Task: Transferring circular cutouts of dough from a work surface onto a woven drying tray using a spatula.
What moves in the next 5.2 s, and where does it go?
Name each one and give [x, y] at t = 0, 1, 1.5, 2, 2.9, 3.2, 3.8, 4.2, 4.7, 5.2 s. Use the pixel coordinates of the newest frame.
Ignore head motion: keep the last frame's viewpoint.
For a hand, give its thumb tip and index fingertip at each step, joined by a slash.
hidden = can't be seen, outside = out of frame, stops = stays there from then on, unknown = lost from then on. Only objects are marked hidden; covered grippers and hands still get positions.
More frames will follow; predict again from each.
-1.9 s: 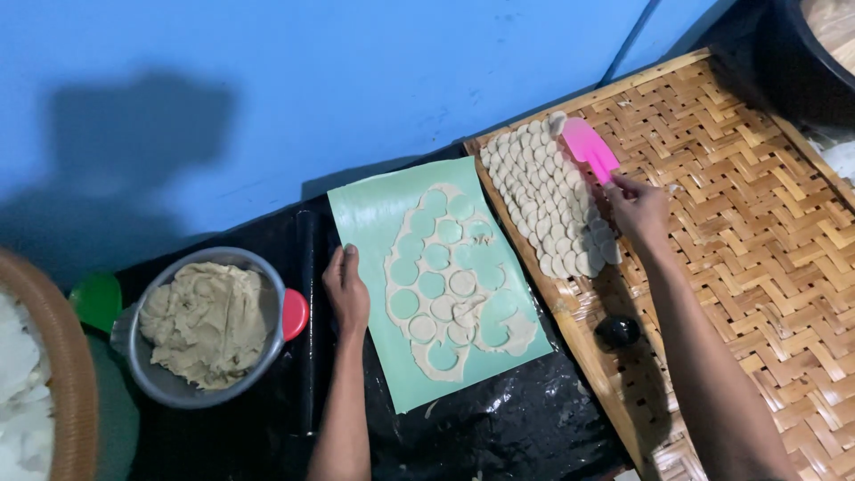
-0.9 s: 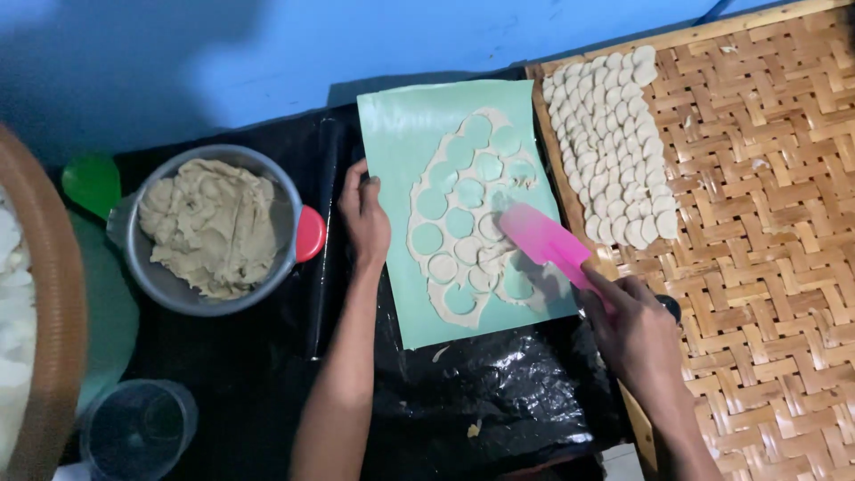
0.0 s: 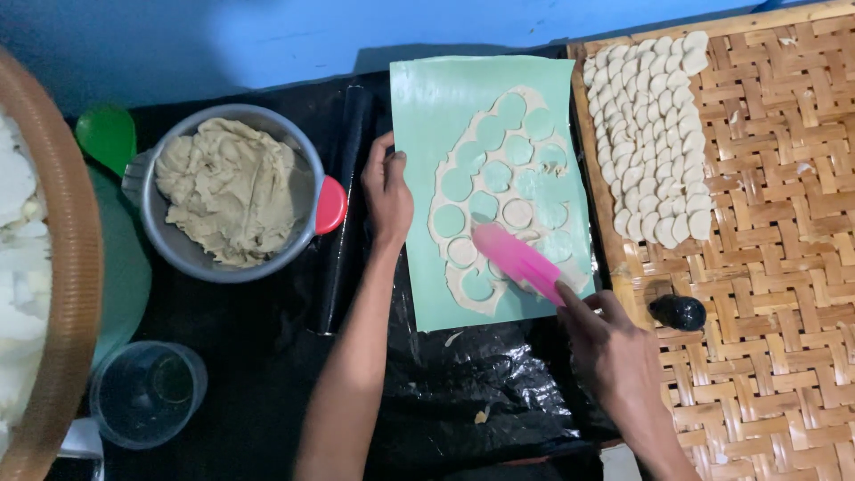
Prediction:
pink spatula: [520, 261] [512, 263] [742, 148] [740, 125] [648, 216] [590, 241] [583, 232] [576, 227] [569, 224] [563, 225]
green plastic sheet: [492, 190] [495, 194] [498, 203] [502, 208] [507, 200] [495, 180] [498, 179] stops
round dough cutout: [462, 251] [459, 247] [697, 101] [702, 84] [693, 85] stops
round dough cutout: [517, 212] [517, 212] [517, 212] [517, 212] [517, 212] [517, 212] [517, 212] [517, 212] [517, 212] [517, 189]
left hand: [398, 155]/[405, 135] [401, 156]/[408, 137] [407, 158]/[415, 141] [413, 159]/[419, 145] [431, 174]/[421, 132] [415, 158]/[421, 135] stops
right hand: [564, 317]/[558, 284] [563, 314]/[554, 295] [744, 212]/[753, 198] [743, 178]/[749, 169] [670, 279]/[681, 252] [623, 305]/[626, 273] [607, 293]/[613, 257] [601, 286]/[607, 253] [600, 278]/[604, 251] [603, 285]/[599, 261]

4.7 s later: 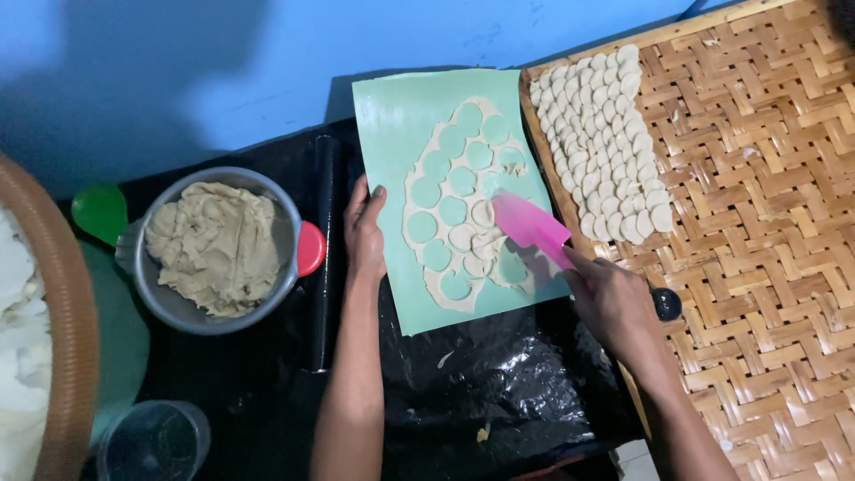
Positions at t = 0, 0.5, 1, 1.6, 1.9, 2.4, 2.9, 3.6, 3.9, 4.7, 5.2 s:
pink spatula: [533, 227] [530, 229] [699, 127] [690, 127] [694, 128] [612, 190] [531, 251] [475, 276] [473, 278] [479, 266] [497, 257]
green plastic sheet: [461, 196] [464, 199] [468, 201] [470, 203] [471, 204] [460, 186] [451, 179] [446, 178] [447, 179] [450, 172] [449, 169]
dough sheet with round holes: [474, 206] [474, 206] [474, 206] [474, 206] [474, 206] [473, 195] [463, 188] [461, 188] [463, 188] [466, 183] [465, 179]
round dough cutout: [484, 212] [482, 202] [661, 90] [645, 96] [635, 96] stops
right hand: [571, 275]/[570, 248] [576, 280]/[570, 258] [704, 188]/[715, 170] [699, 175]/[712, 164] [703, 176]/[715, 154] [642, 252]/[648, 222] [576, 311]/[571, 274] [527, 345]/[514, 302] [519, 349]/[508, 304] [510, 339]/[508, 299] [520, 335]/[525, 292]

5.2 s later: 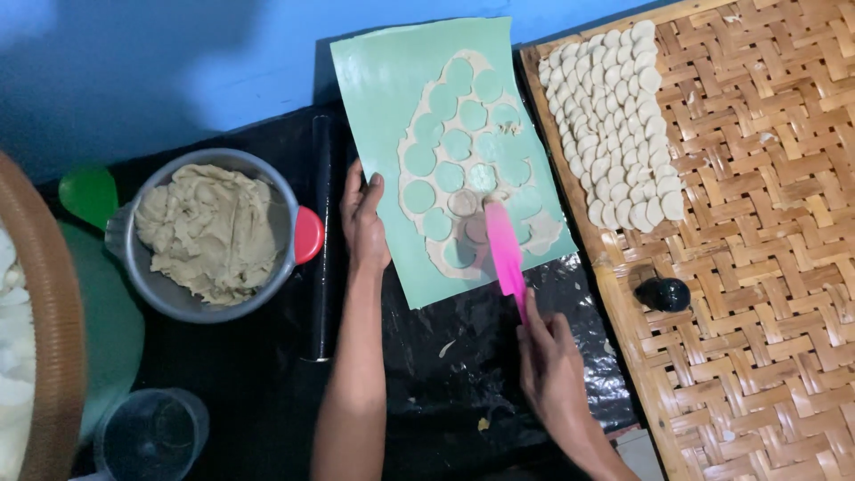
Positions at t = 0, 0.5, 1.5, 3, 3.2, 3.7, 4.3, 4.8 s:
pink spatula: [505, 251] [490, 248] [516, 231] [511, 230] [507, 230] [517, 228] [721, 140] [711, 134]
dough sheet with round holes: [472, 167] [473, 169] [472, 170] [475, 174] [474, 175] [477, 175] [483, 175] [487, 176]
round dough cutout: [462, 202] [462, 202] [462, 202] [464, 208] [463, 205] [474, 193] [690, 93] [672, 92]
right hand: [527, 331]/[534, 288] [510, 323]/[515, 282] [540, 301]/[541, 261] [549, 282]/[544, 252] [550, 286]/[541, 258] [561, 285]/[544, 260] [718, 213]/[725, 189] [719, 193]/[729, 171]

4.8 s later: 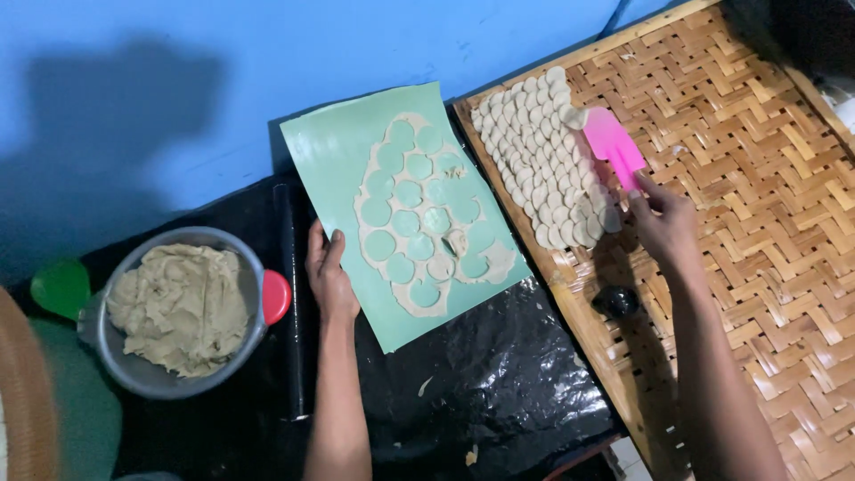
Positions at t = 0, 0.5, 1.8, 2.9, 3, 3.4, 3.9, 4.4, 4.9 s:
pink spatula: [616, 147] [625, 151] [492, 268] [484, 272] [484, 273] [484, 278] [517, 262] [657, 227] [627, 160]
round dough cutout: [441, 267] [441, 267] [441, 267] [436, 263] [436, 265] [438, 256] [476, 241] [615, 195] [589, 130]
right hand: [634, 195]/[639, 176] [641, 198]/[645, 170] [537, 317]/[529, 284] [533, 317]/[524, 289] [532, 318]/[523, 290] [536, 323]/[523, 302] [575, 314]/[558, 293] [683, 284]/[685, 261] [654, 210]/[654, 194]

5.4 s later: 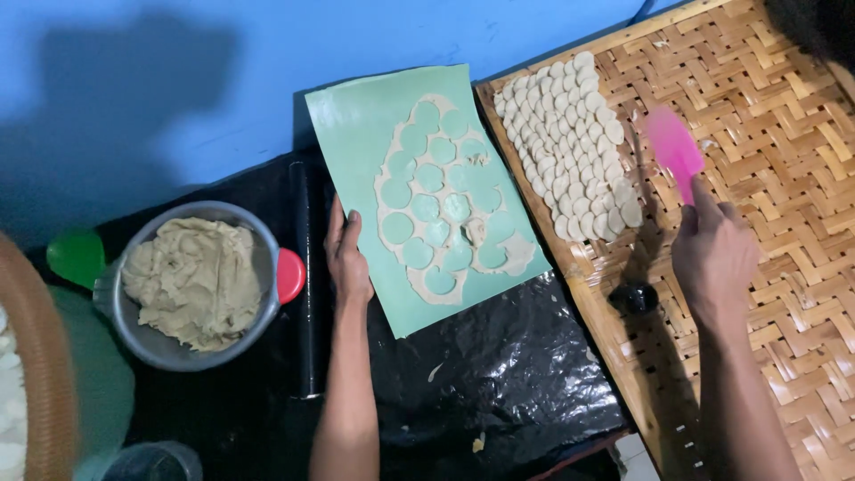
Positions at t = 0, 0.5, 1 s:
pink spatula: [677, 151] [608, 190] [547, 216]
right hand: [685, 210]/[691, 183] [629, 258]/[637, 224] [576, 281]/[580, 246]

